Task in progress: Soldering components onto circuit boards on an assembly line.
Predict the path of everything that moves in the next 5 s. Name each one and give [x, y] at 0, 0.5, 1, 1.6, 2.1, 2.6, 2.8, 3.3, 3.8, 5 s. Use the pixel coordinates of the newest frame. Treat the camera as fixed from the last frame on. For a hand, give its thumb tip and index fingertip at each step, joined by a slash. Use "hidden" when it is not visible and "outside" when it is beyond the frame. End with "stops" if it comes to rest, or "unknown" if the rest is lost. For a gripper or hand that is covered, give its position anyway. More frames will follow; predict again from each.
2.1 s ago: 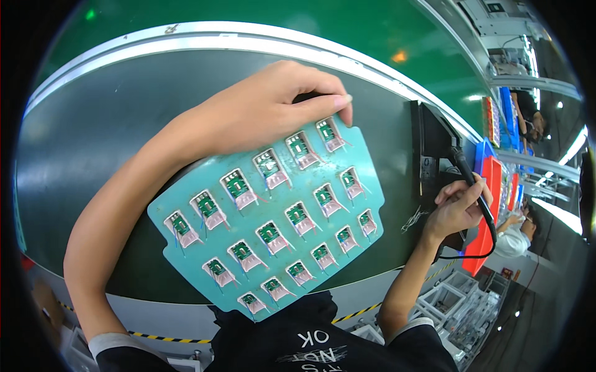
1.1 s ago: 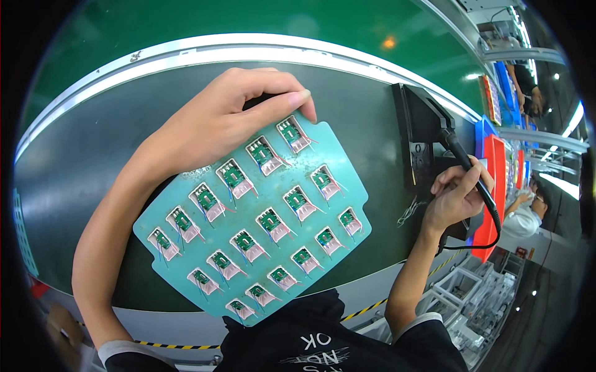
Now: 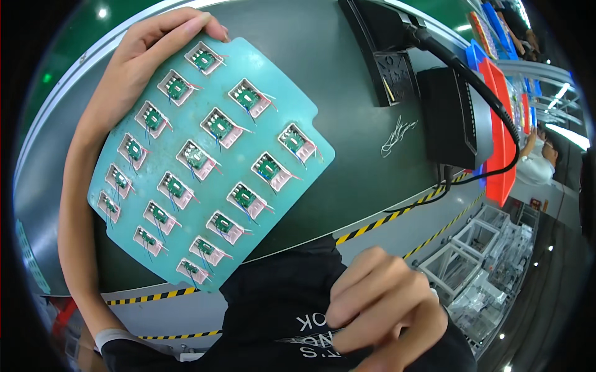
teal fixture tray of circuit boards: [197, 160] [197, 161] [195, 156] [197, 154] [196, 153] [193, 156] [188, 159] [210, 147] [180, 166] [196, 166]
left hand: [195, 26]/[213, 47] [162, 34]/[192, 49] [193, 23]/[215, 42] [195, 26]/[214, 44] [193, 24]/[214, 41] [153, 30]/[186, 41] [136, 35]/[165, 47] [184, 11]/[206, 29] [130, 30]/[166, 39] [213, 11]/[236, 29]
right hand: [363, 369]/[354, 368] outside outside outside outside outside outside outside outside outside

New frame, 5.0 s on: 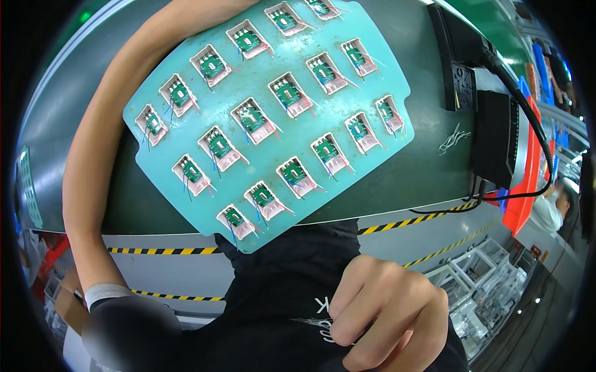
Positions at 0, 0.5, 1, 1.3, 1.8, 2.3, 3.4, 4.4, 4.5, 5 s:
teal fixture tray of circuit boards: [270, 112] [284, 110] [277, 109] stops

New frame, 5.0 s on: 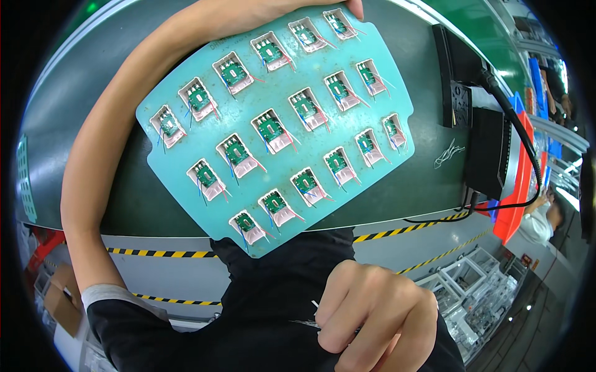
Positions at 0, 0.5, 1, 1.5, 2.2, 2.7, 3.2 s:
teal fixture tray of circuit boards: [284, 122] [285, 123] [284, 122] [284, 123] [284, 123] [292, 123] [297, 114]
left hand: outside/[357, 15] outside/[359, 15] outside/[358, 15] outside/[358, 17] outside/[357, 14] outside/[352, 6] [102, 157]/[121, 127]
right hand: outside outside outside outside outside [403, 338]/[386, 326] [463, 202]/[450, 190]

